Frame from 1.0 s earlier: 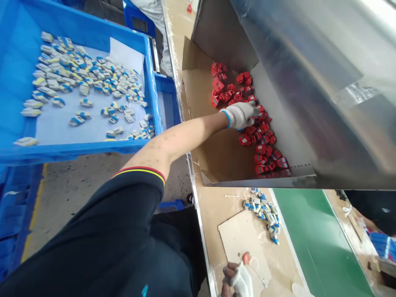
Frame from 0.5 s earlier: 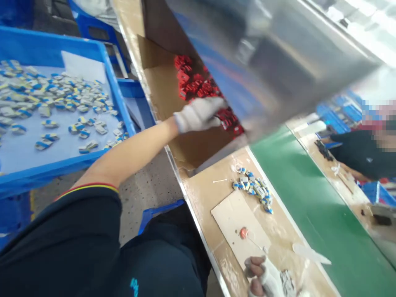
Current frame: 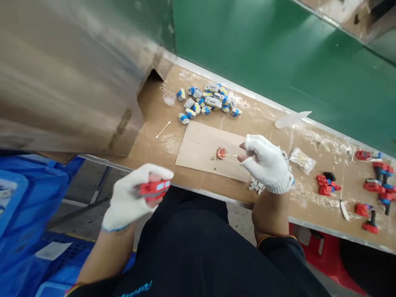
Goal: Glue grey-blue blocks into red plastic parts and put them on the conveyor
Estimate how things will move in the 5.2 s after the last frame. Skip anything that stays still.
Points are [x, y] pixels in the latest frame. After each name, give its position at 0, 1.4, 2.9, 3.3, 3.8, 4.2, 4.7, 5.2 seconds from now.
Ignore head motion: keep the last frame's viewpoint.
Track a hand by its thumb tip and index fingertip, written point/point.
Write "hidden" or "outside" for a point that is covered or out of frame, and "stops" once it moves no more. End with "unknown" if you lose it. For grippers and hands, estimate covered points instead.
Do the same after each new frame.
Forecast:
red plastic part with grey band: hidden [205, 129] [203, 134] [217, 152] [217, 159] stops
cotton swab with red-stained tip: [231, 154] hidden [246, 147] [245, 152] [233, 155] stops
right hand: [239, 154]/[238, 150] [225, 155]/[223, 161] [252, 143]/[255, 143] [257, 150]/[261, 153] [238, 154]/[242, 162] [236, 154]/[241, 162] [234, 156]/[240, 163] [233, 157]/[239, 166]

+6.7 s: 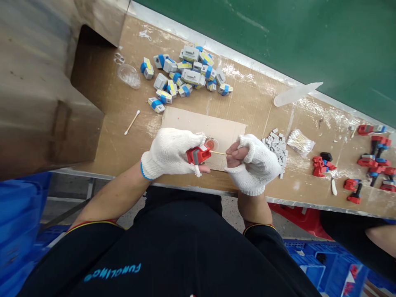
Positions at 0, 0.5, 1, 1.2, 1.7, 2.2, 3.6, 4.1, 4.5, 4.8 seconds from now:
cotton swab with red-stained tip: [220, 153] [219, 155] [218, 157] [217, 161] [222, 155] [230, 155] [214, 163] [215, 160] [215, 158] [216, 157]
left hand: [213, 177]/[206, 144] [211, 171]/[206, 142] [208, 170]/[204, 146] [210, 170]/[206, 146] [211, 174]/[206, 147] [210, 178]/[201, 148] [190, 134]/[209, 148] [192, 133]/[209, 147] stops
right hand: [226, 152]/[228, 163] [226, 151]/[225, 159] [219, 156]/[227, 164] [217, 158]/[226, 166] [223, 151]/[230, 163] [238, 155]/[241, 158] [224, 165]/[228, 171] [222, 162]/[227, 169] [223, 160]/[227, 166] [226, 158]/[228, 164]

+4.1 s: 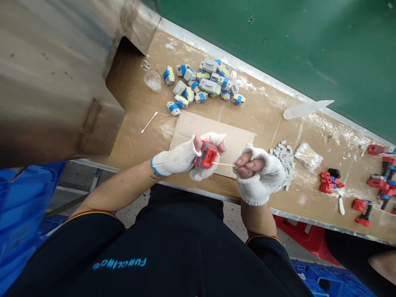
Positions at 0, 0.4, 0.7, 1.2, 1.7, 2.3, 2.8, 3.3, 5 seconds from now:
red plastic part with grey band: [207, 156] [207, 156] [207, 156] [208, 158] [208, 158] [209, 159] [209, 161] [209, 162] [204, 173]
cotton swab with red-stained tip: [226, 164] [227, 162] [229, 161] [234, 160] [226, 166] [218, 167] [222, 164] [235, 167] [217, 174]
left hand: [212, 137]/[221, 152] [212, 137]/[219, 153] [214, 138]/[220, 153] [212, 141]/[221, 157] [205, 138]/[219, 159] [203, 139]/[218, 161] [203, 140]/[218, 161] [206, 144]/[217, 161] [233, 166]/[205, 171]
right hand: [234, 167]/[237, 174] [235, 164]/[237, 171] [238, 164]/[239, 169] [240, 163]/[242, 167] [234, 171]/[236, 175] [231, 171]/[234, 175] [235, 167]/[236, 174] [247, 170]/[247, 176] [214, 178]/[219, 181]

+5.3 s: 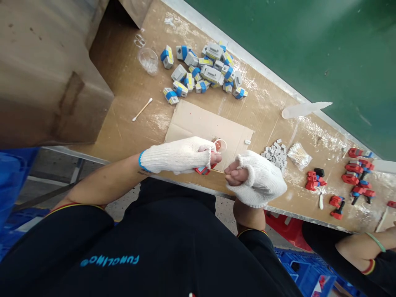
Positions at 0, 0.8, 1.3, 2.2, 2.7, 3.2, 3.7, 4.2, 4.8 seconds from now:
red plastic part with grey band: [202, 165] [198, 152] [202, 161] [202, 163] [202, 162] [196, 125] [193, 137] [198, 160] [197, 168]
cotton swab with red-stained tip: [221, 164] [222, 146] [232, 165] [218, 165] [245, 161] [221, 150] stops
small grey plastic piece: hidden hidden hidden hidden hidden hidden hidden [259, 171] [206, 175]

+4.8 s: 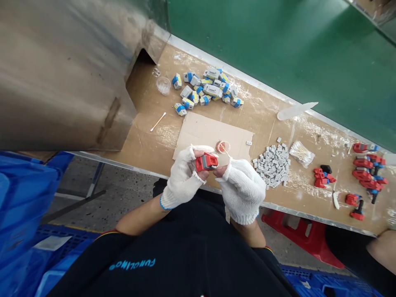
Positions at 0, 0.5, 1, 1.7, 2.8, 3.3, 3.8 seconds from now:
red plastic part with grey band: [207, 163] [207, 164] [207, 166] [204, 168] stops
left hand: [210, 174]/[204, 154] [213, 173]/[206, 154] [213, 177]/[206, 157] [208, 179]/[205, 161] [212, 182]/[208, 171] [207, 177]/[207, 164] [201, 181]/[206, 168]
right hand: [215, 170]/[211, 173] [215, 169]/[211, 173] [214, 168]/[217, 179] [212, 171]/[210, 179] [200, 181]/[206, 178] [207, 175]/[207, 179] [211, 171]/[211, 174]

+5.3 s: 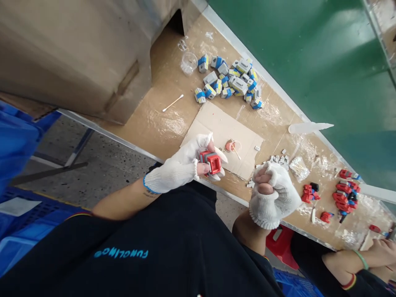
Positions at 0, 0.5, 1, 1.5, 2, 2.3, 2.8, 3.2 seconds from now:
red plastic part with grey band: [211, 163] [214, 171] [220, 177] [221, 177] [222, 178] [223, 181] [209, 172] [167, 136]
left hand: [213, 171]/[211, 153] [218, 185]/[219, 164] [220, 193]/[224, 169] [223, 188]/[216, 168] [220, 194]/[221, 172] [219, 193]/[219, 174] [215, 182]/[208, 165] [167, 135]/[162, 127]
right hand: [258, 181]/[249, 183] [214, 178]/[225, 164] [220, 187]/[229, 172] [223, 186]/[229, 178] [219, 185]/[229, 174] [221, 187]/[229, 178] [236, 198]/[247, 176] [315, 186]/[324, 178]

